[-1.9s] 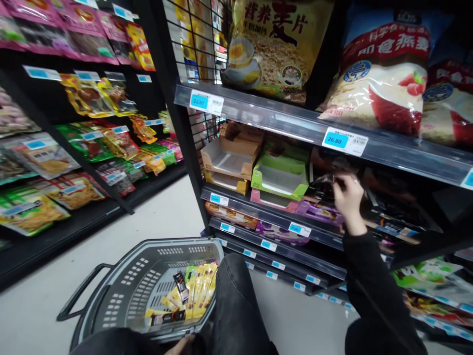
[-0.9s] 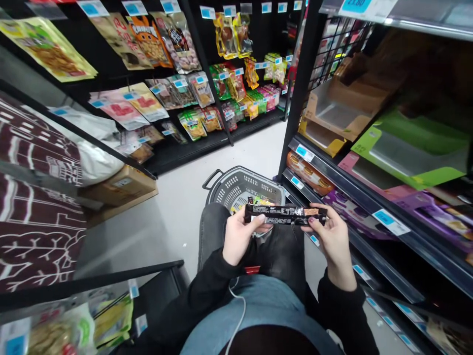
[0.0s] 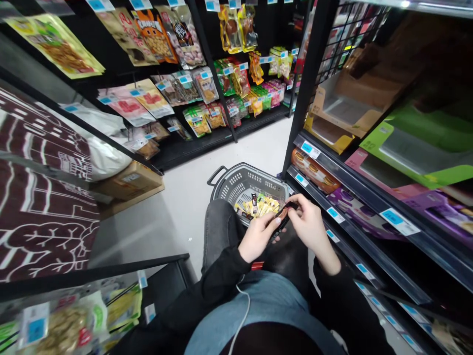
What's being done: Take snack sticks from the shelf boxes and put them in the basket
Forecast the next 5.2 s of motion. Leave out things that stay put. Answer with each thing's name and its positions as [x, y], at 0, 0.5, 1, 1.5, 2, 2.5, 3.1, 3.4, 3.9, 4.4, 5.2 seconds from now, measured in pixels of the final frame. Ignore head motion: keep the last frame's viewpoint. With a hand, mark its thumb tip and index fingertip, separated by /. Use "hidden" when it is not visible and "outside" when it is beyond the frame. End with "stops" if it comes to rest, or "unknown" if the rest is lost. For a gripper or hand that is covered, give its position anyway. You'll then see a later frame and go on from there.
black snack stick packet: [276, 225] [273, 219] [270, 227] [274, 218] [273, 225] [274, 225] [256, 234] [265, 213] [271, 210] [271, 215] [273, 219]
left hand: [283, 218]/[286, 221] [284, 223]/[286, 219] [279, 222]/[282, 229] [273, 243]/[274, 235] [268, 244]/[271, 242] [266, 242]/[265, 240] [269, 208]/[268, 204] [279, 220]/[270, 200] [274, 223]/[276, 196] [272, 221]/[274, 217] [261, 230]/[269, 214]
right hand: [289, 209]/[286, 204] [287, 209]/[285, 202] [277, 216]/[276, 207] [284, 198]/[287, 194] [287, 197]/[289, 202] [281, 208]/[288, 207] [275, 218]/[273, 211] [279, 206]/[280, 207] [280, 213]/[281, 212] [279, 217]/[278, 208] [292, 200]/[292, 199]

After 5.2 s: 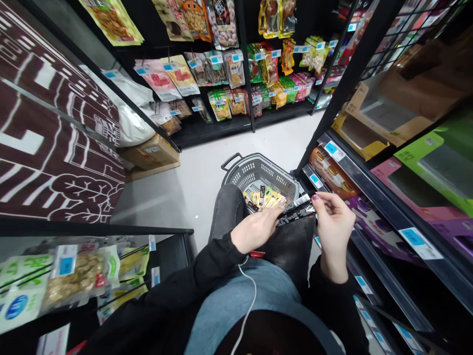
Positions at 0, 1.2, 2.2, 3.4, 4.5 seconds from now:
left hand: [275, 221]/[287, 206] [283, 234]/[281, 231] [285, 247]/[280, 238] [286, 233]/[285, 236] [271, 221]/[269, 219]
right hand: [314, 197]/[313, 196] [303, 202]/[310, 191] [302, 196]/[304, 202] [311, 197]/[310, 200] [309, 190]/[307, 193]

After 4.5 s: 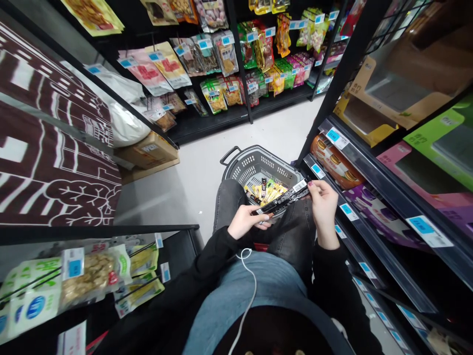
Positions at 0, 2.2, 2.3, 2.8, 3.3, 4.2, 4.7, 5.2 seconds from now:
black snack stick packet: [282, 201] [268, 193] stops
black snack stick packet: hidden hidden [358, 237] [305, 200] [307, 199] [303, 200] [303, 204] [299, 207]
left hand: [271, 216]/[269, 214] [329, 214]/[336, 223] [337, 208]/[348, 212] [311, 215]/[309, 192] [301, 212]/[308, 188] [297, 206]/[299, 200] [298, 209]/[300, 204] [295, 212]/[291, 213]

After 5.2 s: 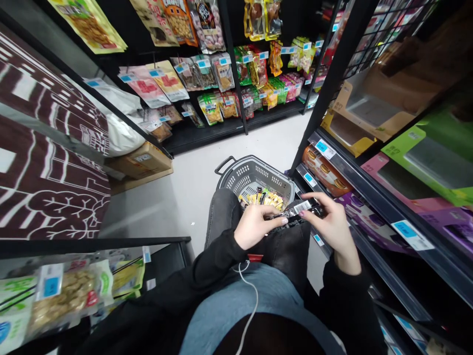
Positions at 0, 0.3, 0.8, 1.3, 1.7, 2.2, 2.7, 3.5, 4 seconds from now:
black snack stick packet: [290, 214] [287, 222] [291, 215] [292, 218] [294, 221] [296, 229] [295, 229] [291, 223] [290, 221]
left hand: [286, 219]/[283, 220] [278, 235]/[286, 230] [270, 227]/[275, 220] [282, 248]/[285, 242] [275, 252]/[277, 246] [278, 271]/[282, 256] [280, 278]/[287, 255] [283, 242]/[283, 242] [287, 244]/[284, 245]
right hand: [303, 210]/[304, 198] [300, 201]/[298, 202] [311, 197]/[310, 199] [296, 206]/[307, 188] [298, 204]/[303, 201] [317, 193]/[316, 208] [315, 192]/[315, 206] [315, 196]/[312, 209] [316, 197]/[313, 209]

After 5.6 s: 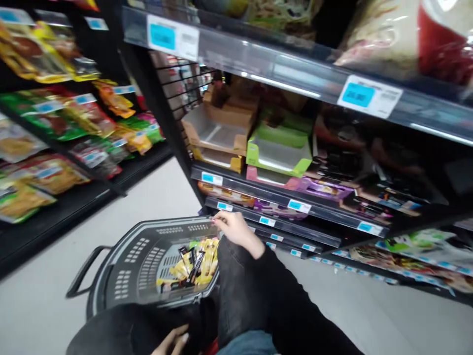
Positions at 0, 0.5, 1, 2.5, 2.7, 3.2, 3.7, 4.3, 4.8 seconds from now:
black snack stick packet: hidden [336, 169] [353, 178] [211, 292] [210, 295] [201, 296] [199, 291] [197, 282] [201, 292]
right hand: [218, 219]/[214, 221] [332, 172]/[328, 168] [352, 180]/[352, 181] [210, 242]/[221, 250] [210, 240]/[222, 253] [190, 269]/[201, 268] [199, 261]/[202, 257] [189, 285]/[204, 234] [206, 251]/[214, 242]

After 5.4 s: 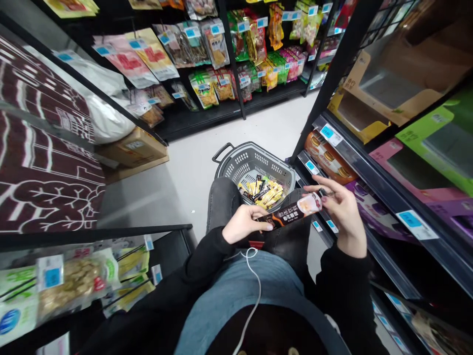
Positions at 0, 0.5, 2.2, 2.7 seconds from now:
black snack stick packet: [290, 211] [279, 196] [283, 188] [283, 188]
left hand: [275, 230]/[271, 222] [257, 193]/[255, 193] unknown
right hand: [324, 197]/[313, 181] [309, 193]/[308, 186] [467, 184]/[451, 177] outside

